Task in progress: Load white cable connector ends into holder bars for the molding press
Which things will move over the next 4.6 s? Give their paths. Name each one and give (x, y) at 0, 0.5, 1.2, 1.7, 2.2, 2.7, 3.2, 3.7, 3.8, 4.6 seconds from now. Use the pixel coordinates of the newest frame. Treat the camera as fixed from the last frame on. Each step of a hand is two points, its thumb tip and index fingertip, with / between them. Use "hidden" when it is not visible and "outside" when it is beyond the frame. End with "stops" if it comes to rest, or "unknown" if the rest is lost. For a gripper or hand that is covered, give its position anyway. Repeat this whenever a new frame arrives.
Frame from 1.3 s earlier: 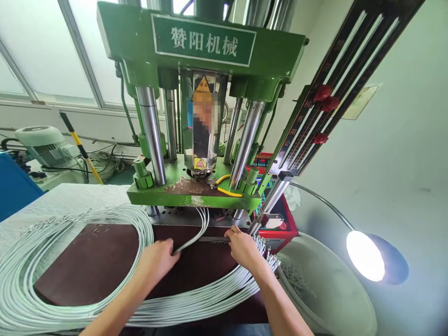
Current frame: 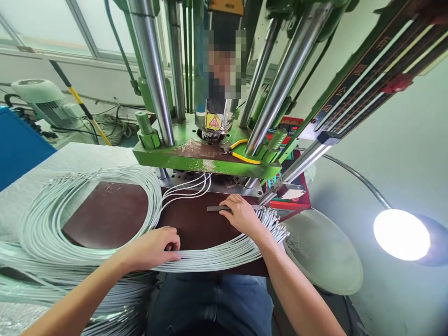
bunch of white cables with bare connectors: hidden (193, 235) (188, 233) (182, 235) (180, 234) (196, 228) (228, 233) (230, 232) (232, 232) (264, 266)
left hand: (177, 258)/(173, 260) (180, 237)/(174, 251) (155, 250)/(160, 253) (156, 243)/(158, 248) (159, 244)/(155, 248) (171, 241)/(157, 252) (214, 246)/(203, 254) (227, 250)/(215, 261) (226, 249)/(213, 260) (271, 300)/(259, 301)
right hand: (220, 212)/(219, 208) (205, 240)/(205, 234) (206, 229)/(205, 229) (202, 235)/(202, 231) (201, 239)/(199, 232) (230, 229)/(223, 225) (258, 222)/(257, 219) (225, 289)/(222, 270) (224, 250)/(225, 237) (257, 241)/(240, 246)

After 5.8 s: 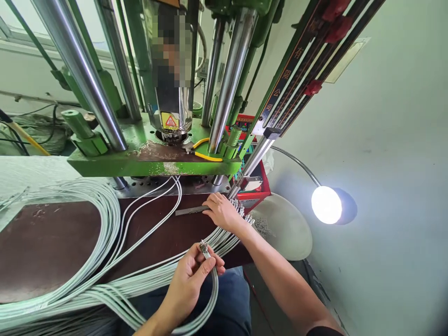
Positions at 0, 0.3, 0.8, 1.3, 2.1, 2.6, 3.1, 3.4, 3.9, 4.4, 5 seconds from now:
metal holder bar: (196, 210) (206, 209) (207, 228) (207, 231) (210, 233) (207, 235) (209, 233) (207, 235) (205, 240) (211, 234) (210, 237)
bunch of white cables with bare connectors: (213, 273) (212, 273) (216, 285) (211, 280) (213, 279) (214, 279) (214, 281) (215, 282) (214, 284) (221, 277) (218, 276)
left hand: (217, 258)/(215, 257) (216, 258)/(222, 256) (221, 272)/(230, 279) (223, 265)/(220, 271) (225, 262)/(221, 284) (229, 261)/(226, 278) (220, 256)/(217, 270) (221, 257)/(217, 275) (225, 261)/(220, 280) (218, 258)/(219, 259) (218, 250)/(212, 268)
right hand: (203, 212)/(202, 207) (210, 222)/(210, 220) (213, 253)/(209, 239) (219, 253)/(211, 241) (218, 239)/(206, 230) (216, 244)/(203, 232) (220, 240)/(208, 230) (218, 242)/(206, 231) (218, 247)/(206, 235) (224, 240)/(211, 231) (225, 243)/(210, 236)

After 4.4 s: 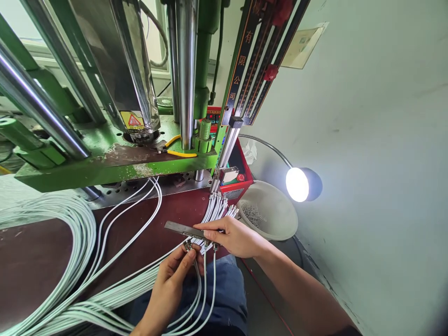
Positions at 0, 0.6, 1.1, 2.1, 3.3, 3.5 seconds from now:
metal holder bar: (192, 231) (188, 235) (186, 235) (190, 232) (177, 216) (167, 218)
bunch of white cables with bare connectors: (202, 272) (200, 270) (198, 271) (202, 267) (196, 248) (194, 246)
left hand: (197, 253)/(201, 254) (197, 246)/(194, 264) (196, 243)/(192, 266) (192, 243)/(194, 262) (191, 284)/(193, 279) unknown
right hand: (204, 234)/(192, 229) (204, 237)/(191, 233) (202, 239)/(188, 229) (205, 234)/(193, 226) (191, 224)/(186, 221) (185, 223)/(183, 222)

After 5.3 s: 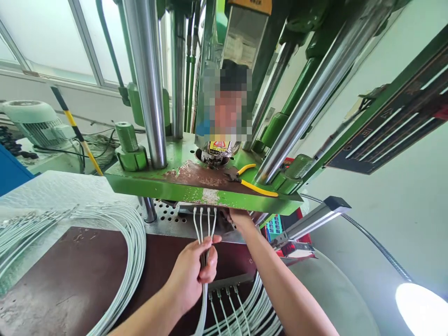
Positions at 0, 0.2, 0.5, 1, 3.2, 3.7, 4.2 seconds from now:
metal holder bar: (230, 283) (230, 283) (230, 283) (230, 283) (230, 283) (230, 283) (214, 292)
bunch of white cables with molded plugs: (206, 247) (200, 288) (194, 295) (195, 306) hidden (64, 243) hidden
left hand: (213, 242)/(219, 239) (210, 290)/(217, 289) (201, 301)/(208, 299) (206, 317)/(216, 320) unknown

